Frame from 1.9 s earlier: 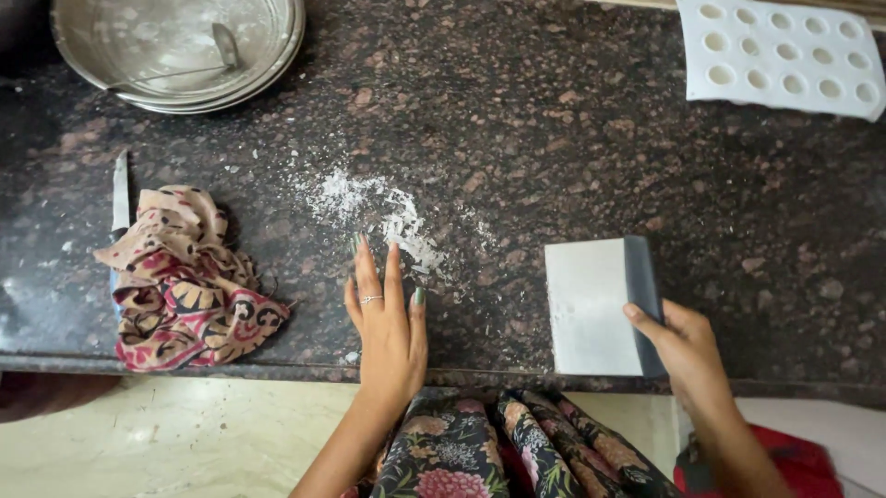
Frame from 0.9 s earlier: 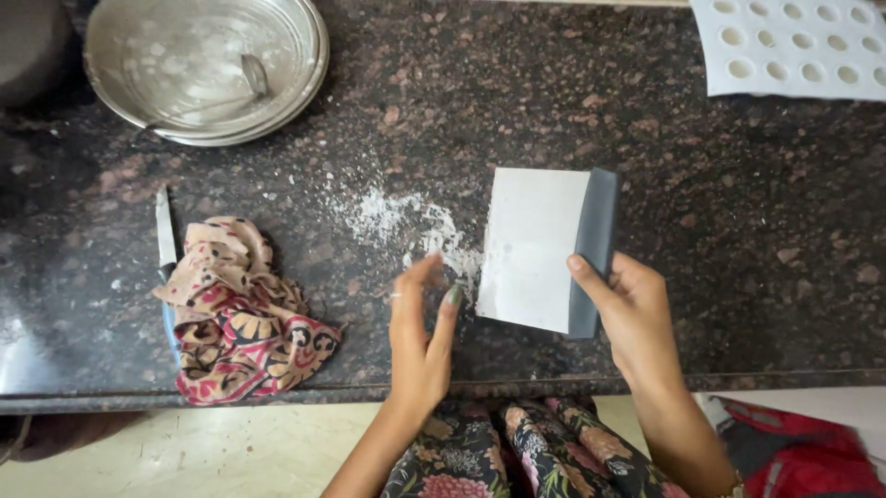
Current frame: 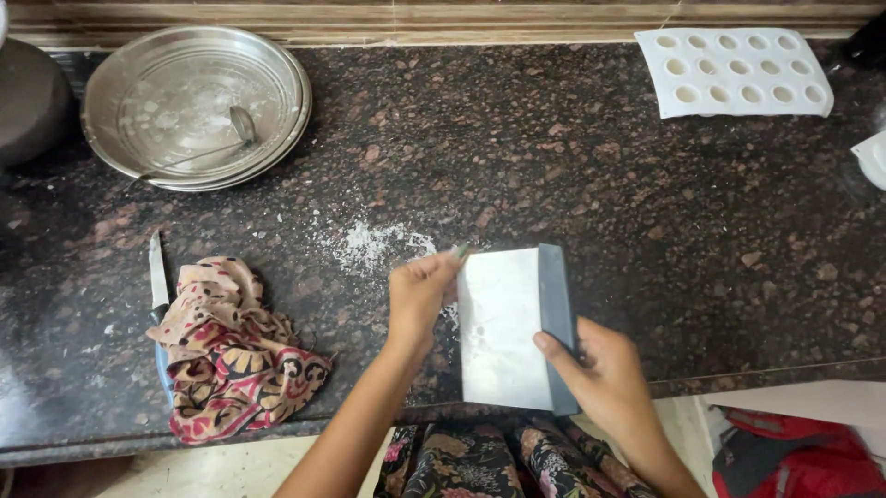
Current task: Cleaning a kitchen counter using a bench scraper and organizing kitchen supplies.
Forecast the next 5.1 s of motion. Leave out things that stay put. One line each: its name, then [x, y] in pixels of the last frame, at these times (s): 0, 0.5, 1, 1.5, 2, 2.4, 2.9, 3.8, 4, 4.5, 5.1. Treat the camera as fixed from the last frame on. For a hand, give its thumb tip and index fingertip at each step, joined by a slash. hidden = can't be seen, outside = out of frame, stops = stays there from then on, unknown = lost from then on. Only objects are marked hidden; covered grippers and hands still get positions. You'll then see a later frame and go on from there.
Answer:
steel bench scraper with grey handle: [516, 328] [623, 378] [522, 327] [480, 374] [458, 357] [452, 319] [433, 335] [372, 273] [297, 382] [188, 389] [149, 400]
pink patterned cloth: [233, 353] [233, 353] [233, 353] [233, 353] [233, 353] [232, 335] [174, 337] [47, 394] [8, 384] outside outside
knife with blue handle: [159, 297] [159, 297] [159, 297] [159, 297] [159, 297] [159, 297] [170, 250] [96, 311] [96, 311] [96, 311] [60, 294]
left hand: [460, 253]/[471, 262] [459, 255]/[445, 252] [461, 262]/[447, 269] [417, 268]/[399, 275] [378, 288]/[353, 248] [334, 327]/[295, 281] [193, 386]/[193, 352] [16, 450]/outside outside outside [50, 364]/[18, 355]
right hand: [543, 340]/[540, 342] [685, 386]/[657, 359] [548, 319]/[543, 296] [486, 365]/[485, 341] [467, 338]/[464, 320] [457, 300]/[461, 285] [441, 314]/[450, 298] [376, 261]/[387, 246] [307, 361]/[307, 332] [191, 358]/[195, 315] [165, 384]/[176, 354]

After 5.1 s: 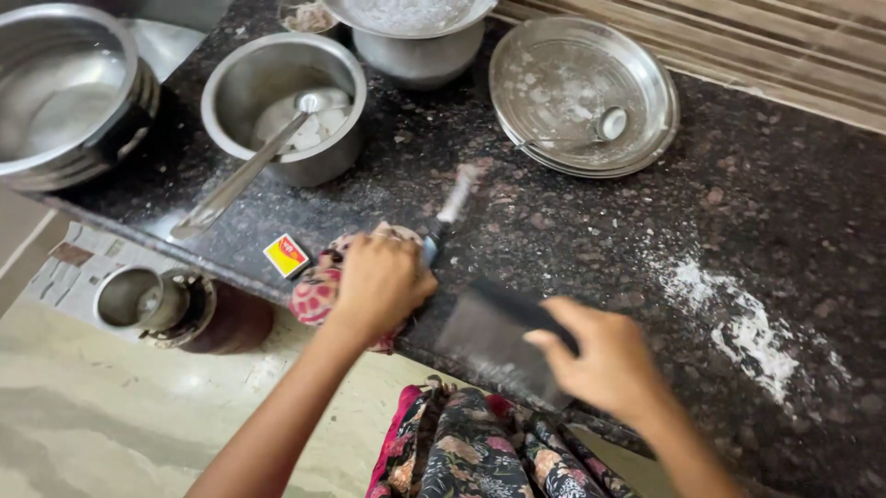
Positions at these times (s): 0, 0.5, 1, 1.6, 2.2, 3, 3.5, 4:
steel bench scraper with grey handle: [505, 342] [416, 297] [498, 250] [462, 261] [518, 274] [645, 317] [799, 310] outside
pink patterned cloth: [332, 284] [284, 300] [238, 342] [220, 389] [260, 329] [408, 396] stops
knife with blue handle: [443, 221] [359, 167] [307, 184] [279, 229] [368, 209] [435, 242] stops
left hand: [428, 274]/[407, 256] [352, 246]/[324, 239] [292, 275]/[265, 260] [261, 320]/[232, 306] [354, 286]/[322, 275] [585, 260]/[599, 254] [671, 349]/[682, 353] [727, 341]/[730, 336]
right hand: [532, 337]/[533, 314] [452, 294]/[458, 284] [535, 253]/[556, 244] [499, 263]/[521, 246] [550, 271]/[575, 258] [663, 326]/[670, 317] [795, 312]/[792, 307] outside

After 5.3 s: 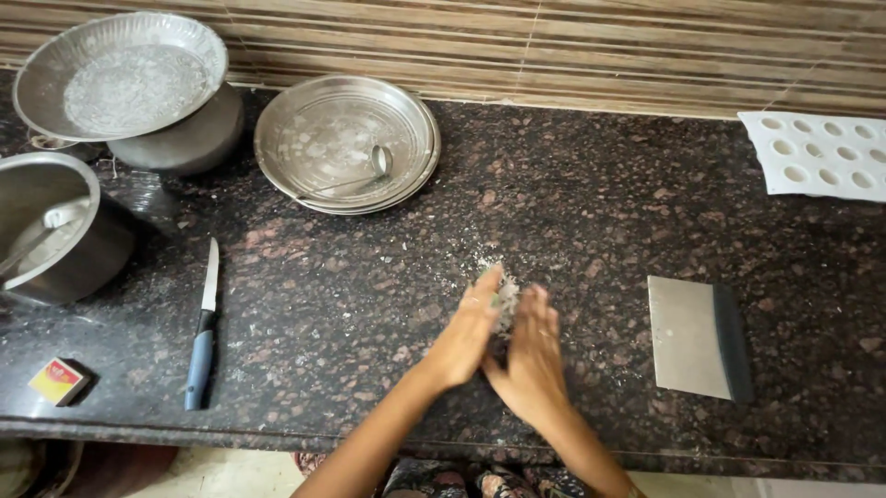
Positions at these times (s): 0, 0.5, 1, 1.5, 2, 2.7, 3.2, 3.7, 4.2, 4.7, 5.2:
steel pot with white pieces: [48, 228] [48, 228] [48, 228] [48, 228] [48, 228] [40, 254] [319, 306] [360, 326] [342, 330] [323, 328] [310, 322]
long steel ladle: [28, 245] [28, 245] [28, 245] [28, 245] [28, 245] outside [164, 366] [225, 372] [217, 361] [195, 361] [198, 382]
pile of white shavings: [504, 302] [490, 308] [503, 289] [522, 267] [498, 264] [487, 290] [459, 266] hidden hidden hidden hidden
left hand: [496, 303]/[492, 263] [383, 291]/[396, 259] [342, 288]/[363, 260] [204, 323]/[197, 293] [39, 317]/[69, 304] outside [228, 345]/[233, 341] [272, 352]/[287, 338] [249, 353]/[263, 348] [233, 355]/[237, 349] [229, 369]/[235, 361]
right hand: [484, 344]/[537, 296] [466, 299]/[455, 259] [498, 317]/[497, 307] [504, 252]/[513, 257] [481, 248]/[481, 255] [489, 258]/[464, 232] [460, 231]/[433, 213] [336, 238]/[323, 255] [530, 308]/[562, 270] [497, 245]/[507, 208] [424, 298]/[402, 280]

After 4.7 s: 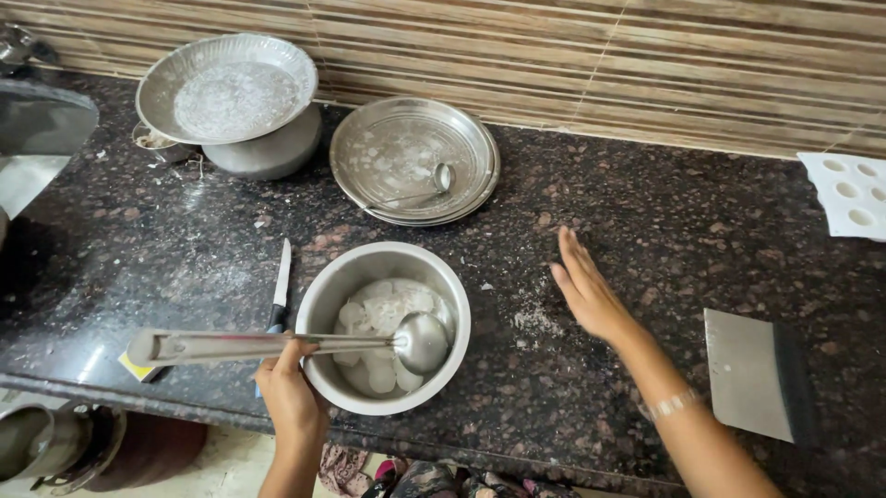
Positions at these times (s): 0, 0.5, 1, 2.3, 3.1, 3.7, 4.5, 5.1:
steel pot with white pieces: [383, 328] [374, 321] [363, 324] [371, 323] stops
long steel ladle: [284, 346] [280, 366] [312, 408] [322, 417] stops
left hand: [304, 345]/[307, 340] [299, 358]/[303, 351] [324, 392]/[327, 383] [489, 404]/[494, 419] [448, 418]/[459, 427] [447, 416]/[457, 422] [506, 409]/[511, 408] [500, 403]/[505, 405]
right hand: [557, 262]/[565, 227] [483, 307]/[461, 288] [479, 257]/[472, 221] [551, 365]/[527, 346] [408, 287]/[383, 276] [492, 268]/[474, 255] [553, 274]/[556, 238] [548, 361]/[523, 332]

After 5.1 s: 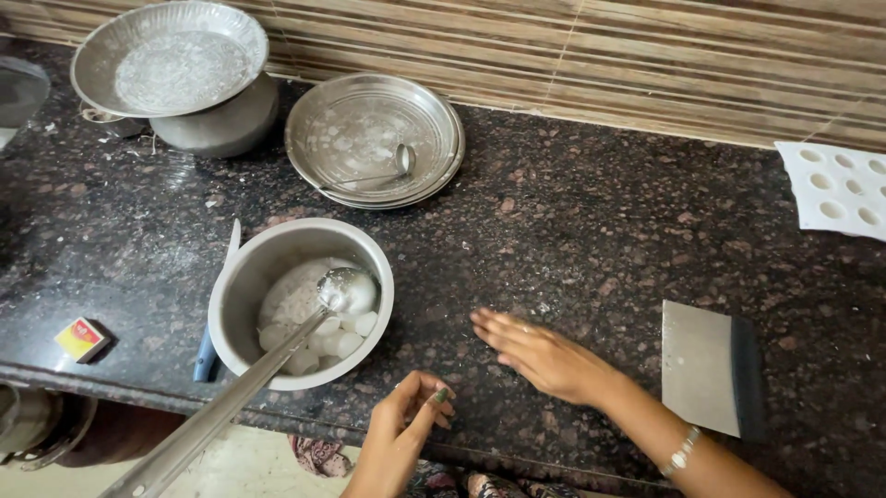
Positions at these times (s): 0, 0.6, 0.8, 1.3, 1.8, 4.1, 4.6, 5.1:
knife with blue handle: [216, 297] [216, 297] [216, 297] [216, 297] [190, 329] [356, 195] [391, 236] [508, 353]
stack of steel plates: [375, 141] [375, 141] [375, 141] [375, 141] [375, 141] [349, 144] [371, 181] [440, 300]
small steel spoon: [375, 174] [375, 174] [375, 174] [375, 174] [375, 174] [375, 174] [383, 224] [463, 359]
left hand: [439, 394]/[446, 396] [355, 414]/[369, 412] [321, 425]/[336, 419] [216, 473]/[215, 469] [201, 352]/[186, 357] unknown
right hand: [496, 353]/[473, 323] [517, 302]/[505, 295] [408, 251]/[395, 237] [305, 308]/[262, 307] [285, 404]/[287, 334] [363, 216]/[367, 188] [410, 246]/[406, 231] [497, 390]/[506, 359]

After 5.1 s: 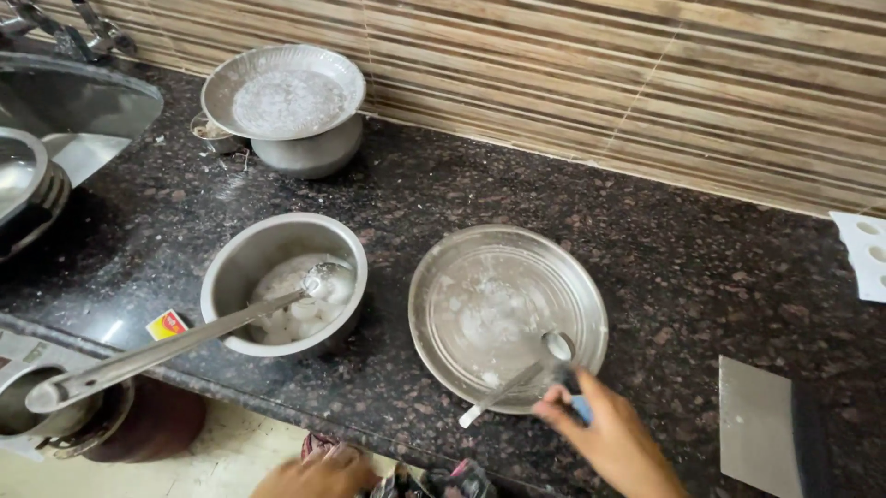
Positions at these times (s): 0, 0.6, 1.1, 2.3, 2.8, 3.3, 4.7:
knife with blue handle: [565, 376] [627, 387] [573, 353] [552, 350] [554, 346] [551, 356] [542, 336]
small steel spoon: [518, 379] [526, 363] [368, 359] stops
right hand: [551, 412]/[559, 384] [625, 393]/[631, 377] [567, 354]/[571, 340] [564, 358]/[564, 340] [568, 355]/[571, 346] [560, 368]/[558, 342] [552, 342]/[551, 340]

